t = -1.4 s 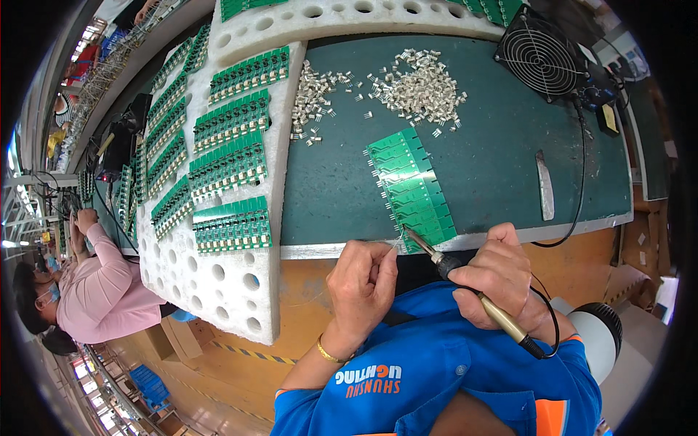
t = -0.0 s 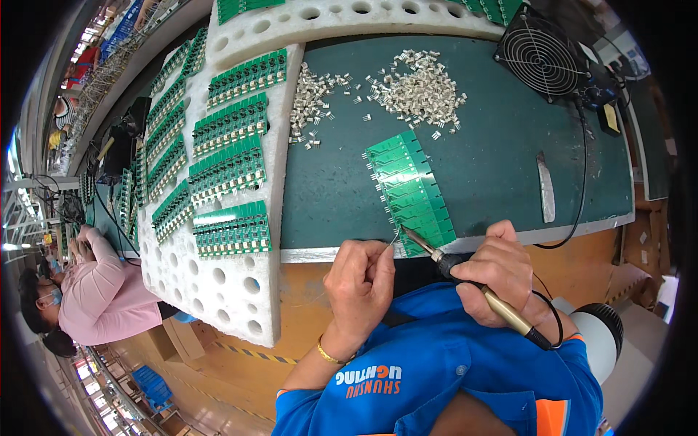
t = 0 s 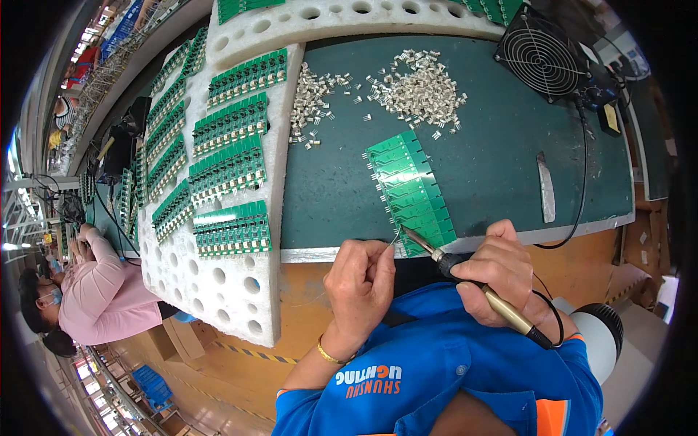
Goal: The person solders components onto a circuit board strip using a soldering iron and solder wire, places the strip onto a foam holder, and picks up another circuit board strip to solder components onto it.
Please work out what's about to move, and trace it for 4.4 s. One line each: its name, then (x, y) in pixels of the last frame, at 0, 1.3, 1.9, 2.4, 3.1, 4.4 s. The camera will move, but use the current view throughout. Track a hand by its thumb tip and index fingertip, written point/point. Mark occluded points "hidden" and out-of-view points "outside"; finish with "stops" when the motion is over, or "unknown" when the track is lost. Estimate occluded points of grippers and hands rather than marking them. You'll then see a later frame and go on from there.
soldering iron with gold handle: (473, 283) (471, 291) (479, 295) (476, 293) (475, 293) (468, 301)
right hand: (453, 284)/(460, 271) (450, 298)/(459, 279) (459, 298)/(467, 283) (455, 296)/(463, 281) (457, 298)/(462, 282) (448, 310)/(458, 295)

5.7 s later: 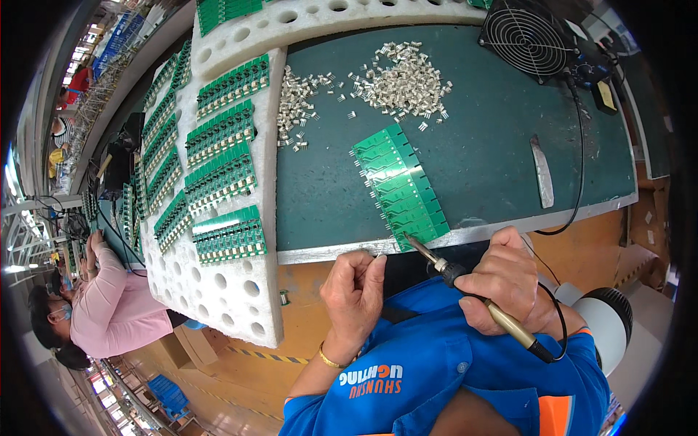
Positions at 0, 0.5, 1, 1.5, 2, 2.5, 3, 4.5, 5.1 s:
thin solder wire: (382, 253) (387, 251) (387, 252) (374, 262) (386, 262) (393, 258) stops
left hand: (382, 258)/(371, 264) (386, 257)/(378, 261) (385, 256)/(377, 260) (377, 265)/(365, 268) (384, 267)/(376, 271) (391, 263)/(384, 269) (392, 261)/(385, 267) (397, 258)/(389, 266) (398, 258)/(390, 267)

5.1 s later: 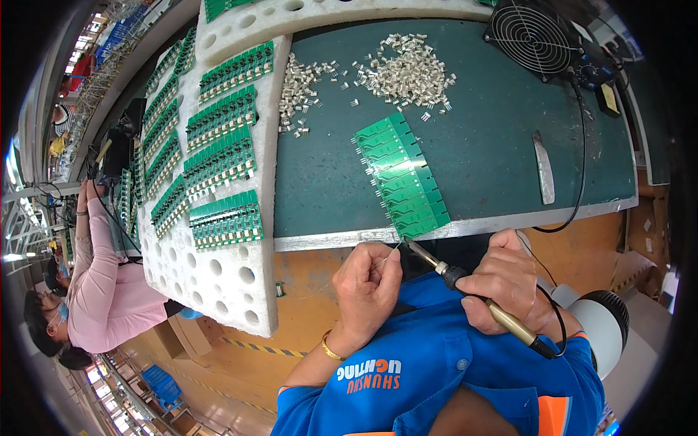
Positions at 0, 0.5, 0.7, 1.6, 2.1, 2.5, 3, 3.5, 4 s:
soldering iron with gold handle: (474, 291) (477, 291) (479, 292) (474, 290) (483, 288) (481, 276) (444, 222) (447, 215) (447, 213)
thin solder wire: (396, 247) (393, 249) (388, 251) (395, 245) (387, 251) (375, 258) (376, 256) (362, 223) (365, 211)
left hand: (396, 249)/(388, 257) (392, 252)/(384, 260) (387, 254)/(380, 261) (395, 249)/(387, 256) (387, 253)/(380, 260) (391, 258)/(387, 257) (391, 256)/(395, 243) (370, 222)/(378, 213) (381, 201)/(387, 192)
right hand: (457, 295)/(464, 285) (462, 295)/(469, 285) (464, 297)/(471, 285) (457, 297)/(464, 285) (466, 295)/(473, 281) (463, 305)/(467, 270) (437, 241)/(432, 231) (438, 228)/(437, 222) (439, 230)/(436, 223)

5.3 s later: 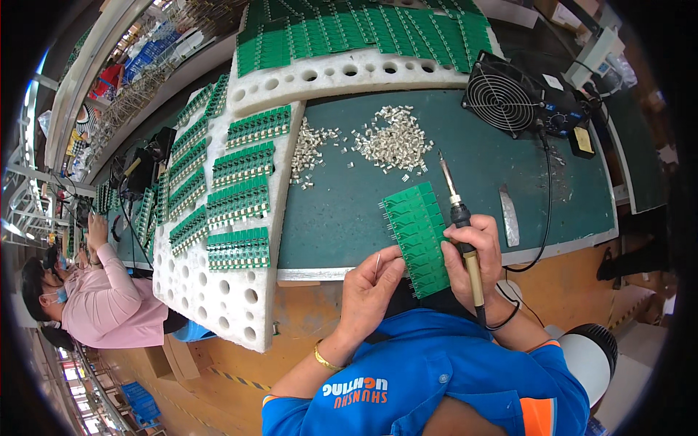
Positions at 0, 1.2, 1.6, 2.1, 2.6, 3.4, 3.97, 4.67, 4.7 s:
green circuit board strip: (420, 239) (411, 232) (407, 231) (406, 230) (404, 229) (401, 229) (398, 226) (395, 232) (395, 233)
soldering iron with gold handle: (464, 231) (475, 263) (466, 285) (463, 283) (463, 284) (457, 284) (462, 288) (467, 266) (467, 265)
thin solder wire: (377, 263) (365, 243) (362, 242) (363, 242) (365, 241) (359, 242) (363, 243) (351, 243) (351, 244)
left hand: (399, 262)/(403, 246) (385, 239)/(390, 244) (382, 239)/(385, 245) (382, 239)/(383, 243) (379, 239)/(381, 243) (374, 240)/(376, 244) (373, 240)/(375, 244) (365, 237)/(373, 238) (365, 237)/(373, 238)
right hand: (443, 243)/(452, 230) (471, 290)/(466, 265) (466, 301)/(458, 282) (460, 297)/(454, 281) (459, 295)/(454, 282) (456, 293)/(448, 281) (458, 296)/(451, 287) (474, 287)/(463, 268) (472, 285)/(462, 267)

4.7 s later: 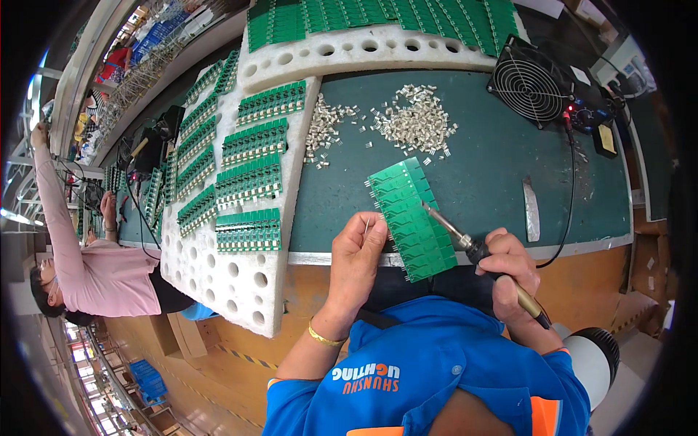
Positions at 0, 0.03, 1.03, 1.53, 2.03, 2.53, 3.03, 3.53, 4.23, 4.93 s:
green circuit board strip: (412, 218) (412, 219) (420, 188) (422, 161) (421, 138) (414, 127) (408, 139) (401, 146) (423, 164) (450, 194)
soldering iron with gold handle: (487, 262) (487, 261) (480, 202) (489, 173) (490, 162) (480, 155) (471, 168) (463, 178) (488, 163) (511, 152)
thin solder wire: (366, 228) (366, 229) (361, 206) (364, 194) hidden hidden hidden hidden hidden hidden
left hand: (382, 223)/(390, 224) (382, 223)/(390, 224) (380, 207)/(392, 189) (387, 197)/(394, 172) (417, 222)/(417, 198) (418, 202)/(409, 185) (406, 211)/(400, 194) (401, 217)/(394, 202) (407, 226)/(402, 208) (414, 249)/(417, 230)
right hand: (492, 284)/(483, 264) (490, 282)/(482, 262) (461, 214)/(472, 195) (464, 186)/(479, 169) (460, 168)/(478, 153) (443, 166)/(469, 147) (432, 182)/(459, 164) (426, 190)/(452, 174) (449, 180)/(476, 162) (475, 167)/(502, 147)

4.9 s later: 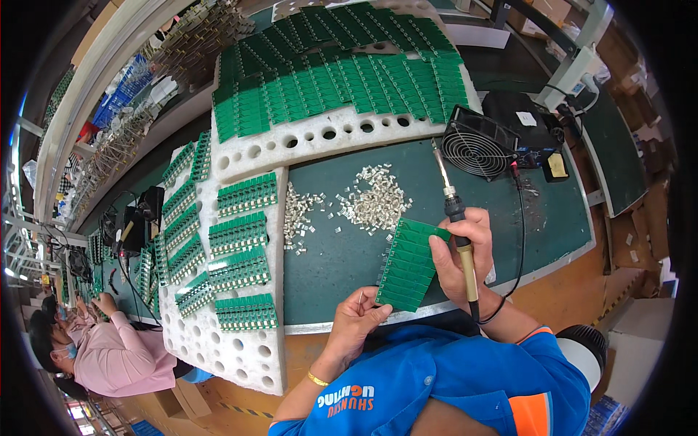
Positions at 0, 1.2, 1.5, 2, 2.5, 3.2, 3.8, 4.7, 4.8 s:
green circuit board strip: (411, 264) (414, 268) (412, 271) (402, 287) (396, 292) stops
soldering iron with gold handle: (458, 225) (452, 214) (445, 213) (421, 237) (438, 277) (441, 297) (438, 300) (451, 293) (450, 292)
left hand: (388, 308)/(388, 293) (403, 319)/(397, 308) (402, 321)/(398, 311) (391, 290)/(389, 267) (389, 285)/(388, 271) (391, 282)/(389, 273) (392, 286)/(389, 273) (386, 285)/(384, 266) (386, 283)/(383, 265)
right hand: (429, 241)/(450, 225) (428, 230)/(443, 212) (425, 229)/(438, 211) (407, 251)/(412, 236) (439, 294)/(432, 278) (437, 303)/(429, 296) (434, 306)/(426, 300) (447, 299)/(441, 291) (447, 300)/(440, 291)

